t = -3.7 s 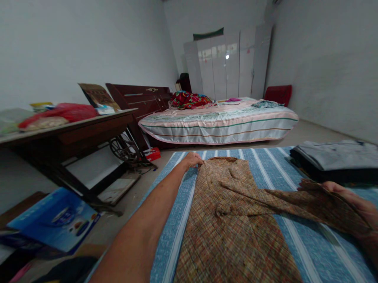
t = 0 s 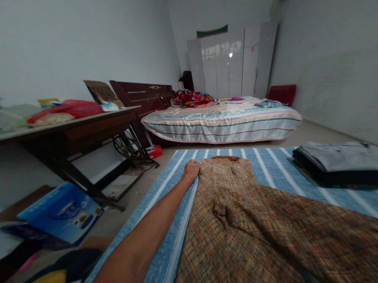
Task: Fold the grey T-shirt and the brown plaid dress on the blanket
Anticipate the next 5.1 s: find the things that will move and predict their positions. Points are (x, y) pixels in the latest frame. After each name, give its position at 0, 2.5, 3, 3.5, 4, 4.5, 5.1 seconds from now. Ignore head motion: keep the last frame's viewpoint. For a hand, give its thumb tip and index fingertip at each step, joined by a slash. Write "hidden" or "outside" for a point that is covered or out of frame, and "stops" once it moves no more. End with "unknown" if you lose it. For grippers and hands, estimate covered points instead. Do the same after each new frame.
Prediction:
brown plaid dress: (235, 226) hidden (248, 271) outside outside outside outside
left hand: (201, 164)/(198, 163) (216, 206)/(216, 195) outside/(216, 256) outside outside unknown

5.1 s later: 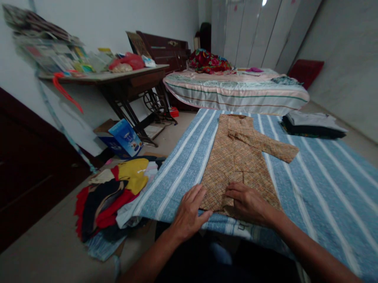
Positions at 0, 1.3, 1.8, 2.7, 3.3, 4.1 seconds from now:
left hand: (207, 211)/(207, 191) (192, 206)/(197, 196) (191, 206)/(200, 194) (189, 207)/(196, 205) (213, 195)/(216, 191) (217, 189)/(217, 176)

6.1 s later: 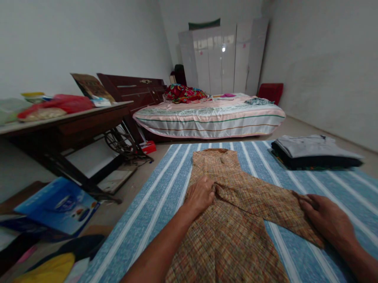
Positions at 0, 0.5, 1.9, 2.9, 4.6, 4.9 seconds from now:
brown plaid dress: (229, 220) (226, 219) (221, 220) (221, 218) (209, 216) (219, 216)
left hand: (211, 194)/(214, 188) (208, 191)/(208, 193) (209, 197)/(211, 189) (205, 195)/(209, 187) unknown
right hand: (302, 200)/(304, 199) (228, 201)/(221, 199) (212, 191)/(213, 195) (211, 193)/(212, 195) (217, 215)/(220, 221) outside/(183, 279)

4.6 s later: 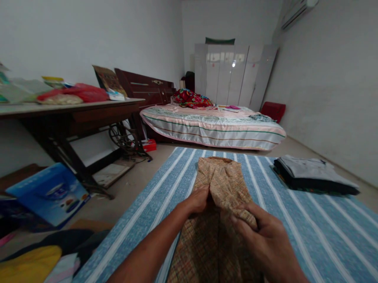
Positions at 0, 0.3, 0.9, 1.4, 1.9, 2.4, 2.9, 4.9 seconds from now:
brown plaid dress: (217, 222) (222, 225) (224, 242) (220, 233) (220, 233) (220, 233) (220, 233) (224, 264)
right hand: (231, 221)/(232, 228) outside/(191, 282) (240, 231)/(238, 234) (234, 240)/(229, 223) (233, 245)/(230, 225) (233, 262)/(231, 234) (236, 260)/(234, 235) (247, 278)/(245, 276)

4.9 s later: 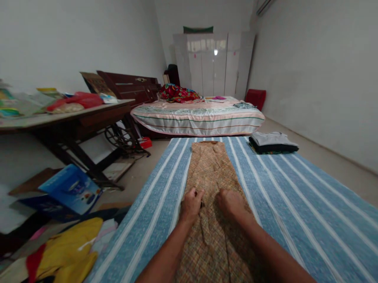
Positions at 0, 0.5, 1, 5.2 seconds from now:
left hand: (203, 191)/(199, 199) (213, 201)/(213, 208) (220, 217)/(225, 208) (198, 189)/(197, 192)
right hand: (223, 196)/(223, 198) (225, 194)/(224, 196) (187, 208)/(189, 198) (215, 183)/(217, 181)

